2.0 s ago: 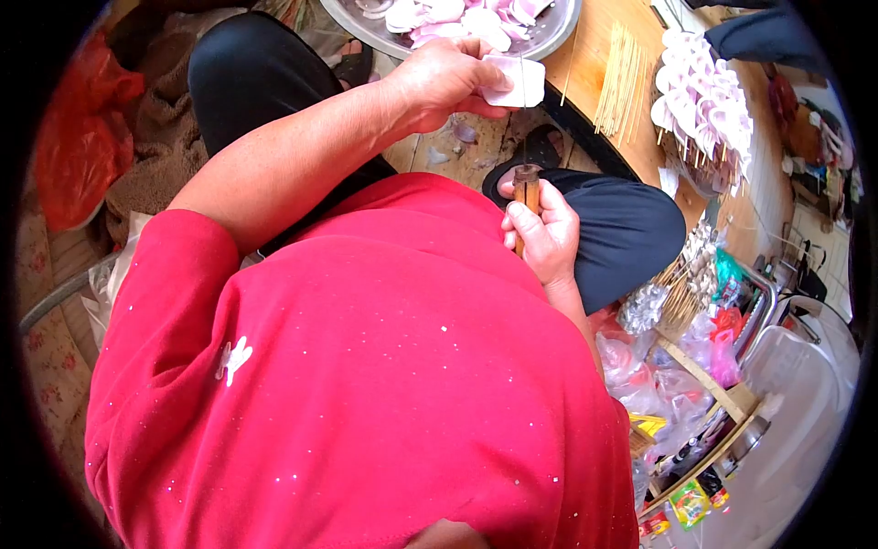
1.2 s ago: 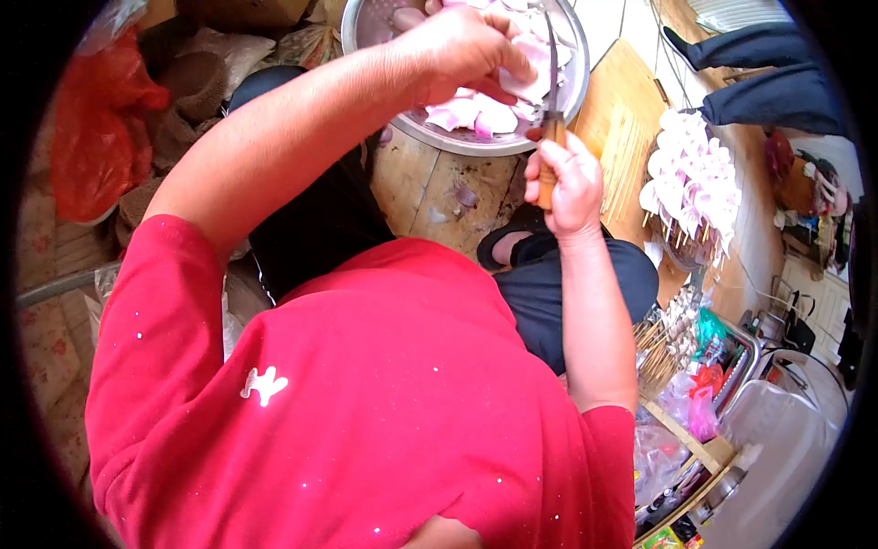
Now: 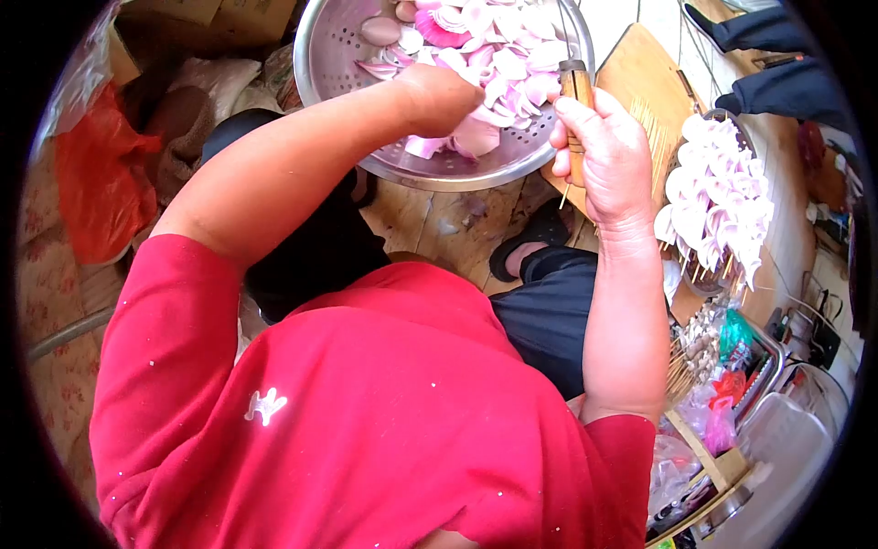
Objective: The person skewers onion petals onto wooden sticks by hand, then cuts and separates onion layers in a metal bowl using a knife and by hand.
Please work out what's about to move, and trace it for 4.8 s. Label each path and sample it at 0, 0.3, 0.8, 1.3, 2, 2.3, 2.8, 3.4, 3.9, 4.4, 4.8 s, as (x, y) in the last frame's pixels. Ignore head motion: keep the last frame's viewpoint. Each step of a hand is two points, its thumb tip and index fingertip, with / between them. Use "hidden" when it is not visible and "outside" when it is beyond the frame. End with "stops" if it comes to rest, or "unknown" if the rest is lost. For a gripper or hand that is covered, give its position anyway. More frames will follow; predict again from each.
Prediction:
wooden-handled knife: (573, 71) (576, 74) (567, 71) (559, 71) (556, 64) (557, 66) (559, 85) (509, 147) (505, 153) (495, 141) (486, 132)
red onion wedge: (442, 25) (442, 25) (442, 25) (442, 25) (442, 25) (461, 35) (453, 44) (295, 18) (455, 53) (461, 74) (445, 72)
left hand: (448, 111)/(465, 105) (391, 108)/(418, 93) (447, 59)/(444, 39) (408, 78)/(399, 72) (435, 45)/(417, 18) (475, 30)/(443, 34) (481, 96)/(453, 71) outside (514, 110)/(517, 42) (514, 136)/(525, 39) (495, 128)/(521, 49)
right hand: (565, 101)/(550, 99) (567, 105)/(555, 104) (560, 102)/(548, 103) (553, 104)/(543, 104) (549, 104)/(543, 104) (550, 106)/(545, 106) (555, 122)/(552, 121) (527, 186)/(550, 178) (540, 87)/(524, 77) (514, 93)/(506, 83) (525, 99)/(501, 85)

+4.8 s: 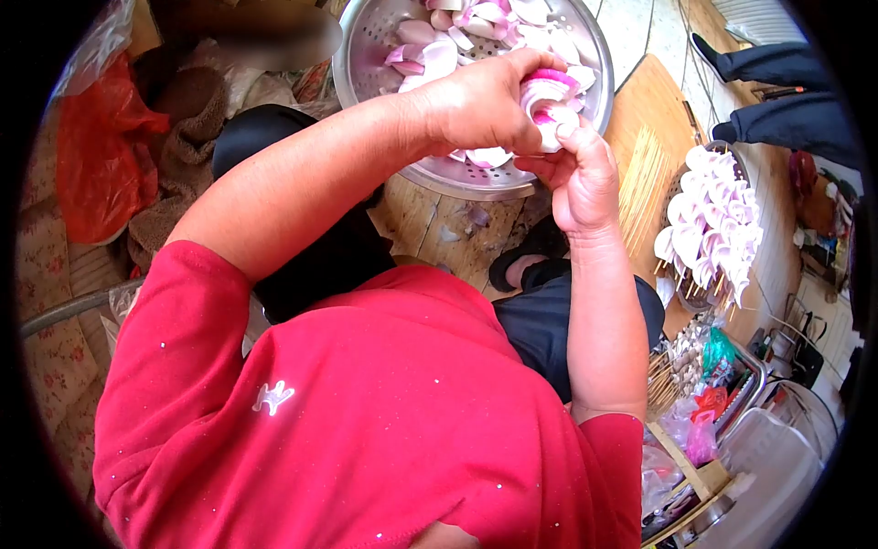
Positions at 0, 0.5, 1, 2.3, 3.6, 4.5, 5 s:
wooden-handled knife: (525, 149) (516, 138) (528, 152) (628, 174) (536, 307) (496, 317) (481, 303)
red onion wedge: (550, 102) (510, 28) (496, 15) (556, 102) (492, 358) (467, 330) (479, 352)
left hand: (538, 147)/(565, 77) (506, 38)/(523, 24) (501, 16)/(517, 25) (539, 77)/(548, 83) (470, 290)/(486, 280) (459, 268)/(458, 240) (472, 280)/(476, 258)
right hand: (568, 124)/(543, 107) (556, 112)/(528, 93) (540, 172)/(556, 151) (589, 191)/(593, 172) (507, 319)/(510, 302) (484, 324)/(492, 315) (481, 322)/(491, 316)

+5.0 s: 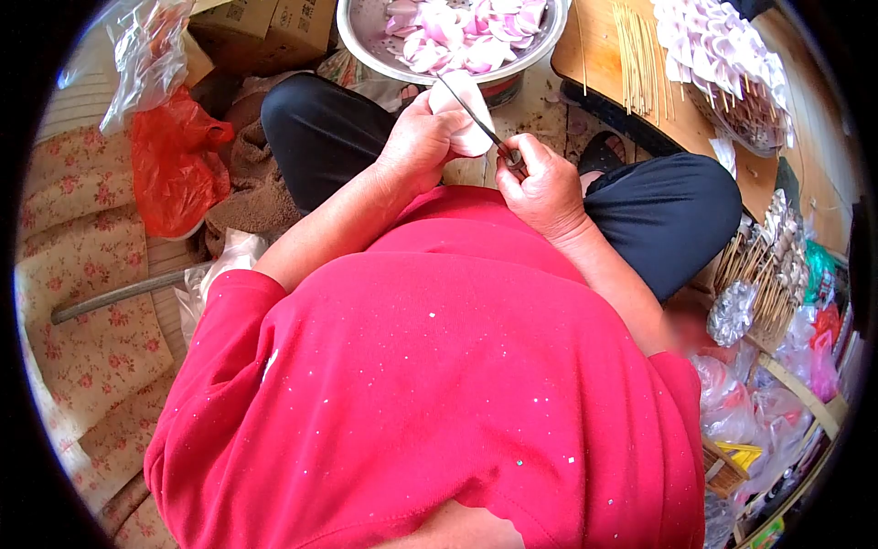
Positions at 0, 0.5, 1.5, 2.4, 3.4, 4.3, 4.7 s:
wooden-handled knife: (494, 137) (501, 139) (506, 141) (528, 135) (520, 60) (499, 38) (499, 38)
red onion wedge: (461, 113) (452, 105) (483, 158) (478, 122) outside outside outside
left hand: (469, 106)/(470, 95) (455, 100)/(462, 87) (476, 148)/(504, 161) (484, 113)/(493, 99) outside outside outside
right hand: (505, 161)/(510, 149) (508, 164)/(513, 150) (509, 161)/(519, 141) (516, 161)/(517, 167) (522, 86)/(535, 60) outside outside

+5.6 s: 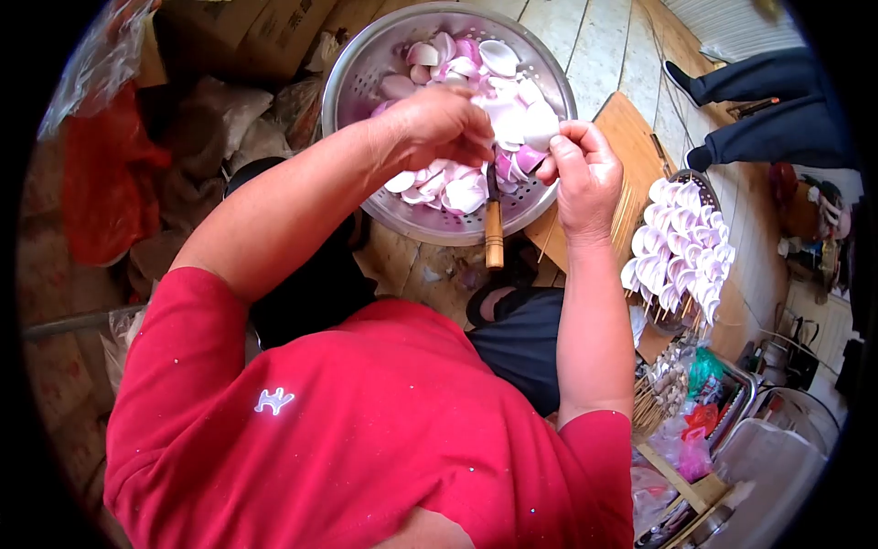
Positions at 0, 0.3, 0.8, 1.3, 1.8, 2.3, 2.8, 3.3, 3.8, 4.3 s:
red onion wedge: (519, 124) (487, 89) (504, 128) (501, 109) (480, 66) (508, 126) (514, 131) (503, 76) (507, 102) (503, 126)
pale onion petal: hidden hidden hidden hidden hidden hidden hidden (474, 169) (438, 196) (438, 196)
left hand: (489, 132)/(492, 111) (474, 98)/(478, 77) (486, 149)/(504, 130) (491, 120)/(499, 121) (460, 67)/(470, 56) (485, 147)/(512, 124) (499, 148)/(519, 132) (468, 95)/(486, 75) (473, 113)/(502, 81) (477, 111)/(498, 99)
right hand: (556, 137)/(549, 137) (494, 159)/(495, 142) (500, 157)/(499, 141) (511, 124)/(512, 116) (475, 161)/(476, 145) (494, 154)/(492, 137) (511, 153)/(507, 140) (500, 174)/(486, 163) (535, 152)/(527, 141) (521, 155)/(534, 136)

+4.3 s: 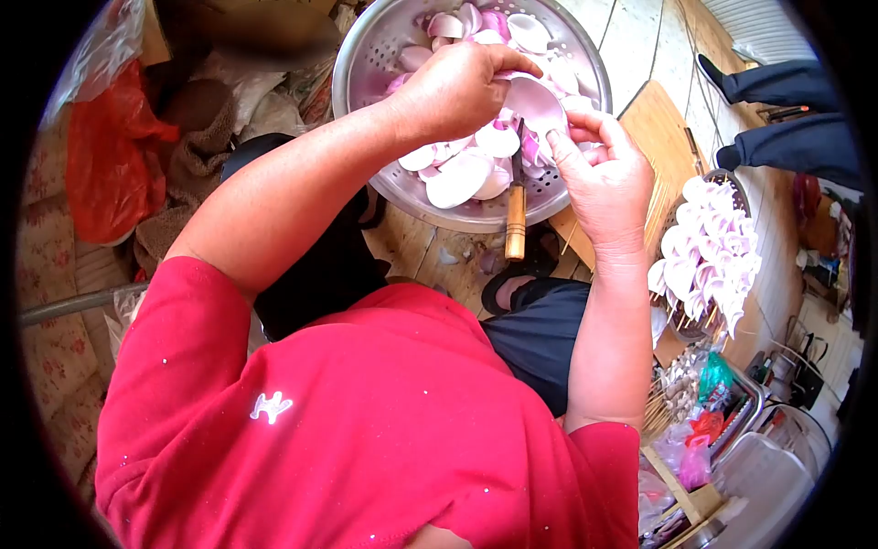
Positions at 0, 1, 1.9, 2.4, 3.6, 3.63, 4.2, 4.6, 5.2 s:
wooden-handled knife: (517, 189) (517, 189) (517, 189) (517, 189) (514, 165) (513, 169) (533, 182) (564, 196) (532, 231)
red onion wedge: (535, 104) (446, 172) (446, 172) (446, 172) (446, 172) (446, 172) (446, 172) (458, 181) (541, 161)
left hand: (505, 86)/(528, 74) (482, 55)/(508, 29) (485, 60)/(506, 50) (456, 22)/(471, 13) (478, 91)/(480, 79) (477, 97)/(475, 86) (482, 141)/(472, 131) (487, 156)/(475, 138) (526, 146)/(518, 133)
right hand: (554, 138)/(569, 118) (472, 173)/(489, 161) (457, 210)/(468, 194) (462, 217)/(474, 203) (500, 205)/(514, 193) (502, 206)/(518, 192) (536, 219)/(555, 199) (561, 238)/(569, 218) (530, 278)/(532, 247)

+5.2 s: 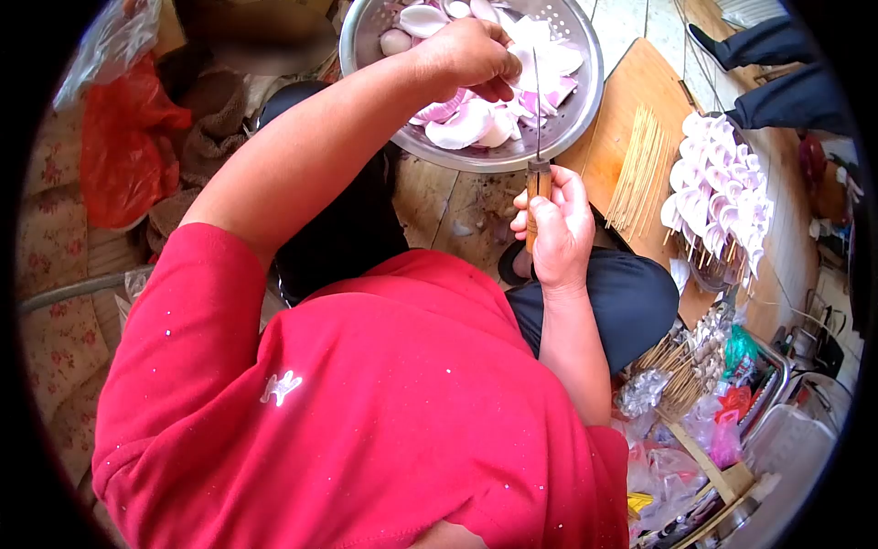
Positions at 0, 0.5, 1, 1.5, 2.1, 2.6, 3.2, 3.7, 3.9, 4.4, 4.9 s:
wooden-handled knife: (538, 162) (519, 157) (539, 147) (550, 156) (533, 159) (537, 163) (524, 200) (513, 182) (511, 179) (512, 176) (522, 155)
red onion wedge: (530, 69) (504, 65) (518, 83) hidden hidden hidden hidden hidden hidden hidden hidden
pale onion petal: (460, 126) (460, 126) (460, 126) (460, 126) (468, 120) (472, 128) (458, 126) (479, 102) (484, 106) (490, 108) (491, 92)
left hand: (518, 74)/(511, 66) (504, 70)/(501, 69) (518, 99)/(513, 78) (469, 111)/(494, 98) (466, 103)/(479, 87) (462, 105)/(488, 108) (464, 91)/(471, 89) (470, 86)/(474, 79) (484, 92)/(484, 91) (487, 94)/(483, 96) (486, 80)/(479, 76)
right hand: (539, 196)/(538, 171) (523, 189)/(525, 165) (538, 172)/(532, 158) (551, 181)/(546, 168) (533, 186)/(534, 172) (532, 188)/(532, 178) (524, 212)/(527, 198) (512, 215)/(520, 190) (510, 211)/(517, 190) (511, 203)/(515, 185) (521, 183)/(523, 169)

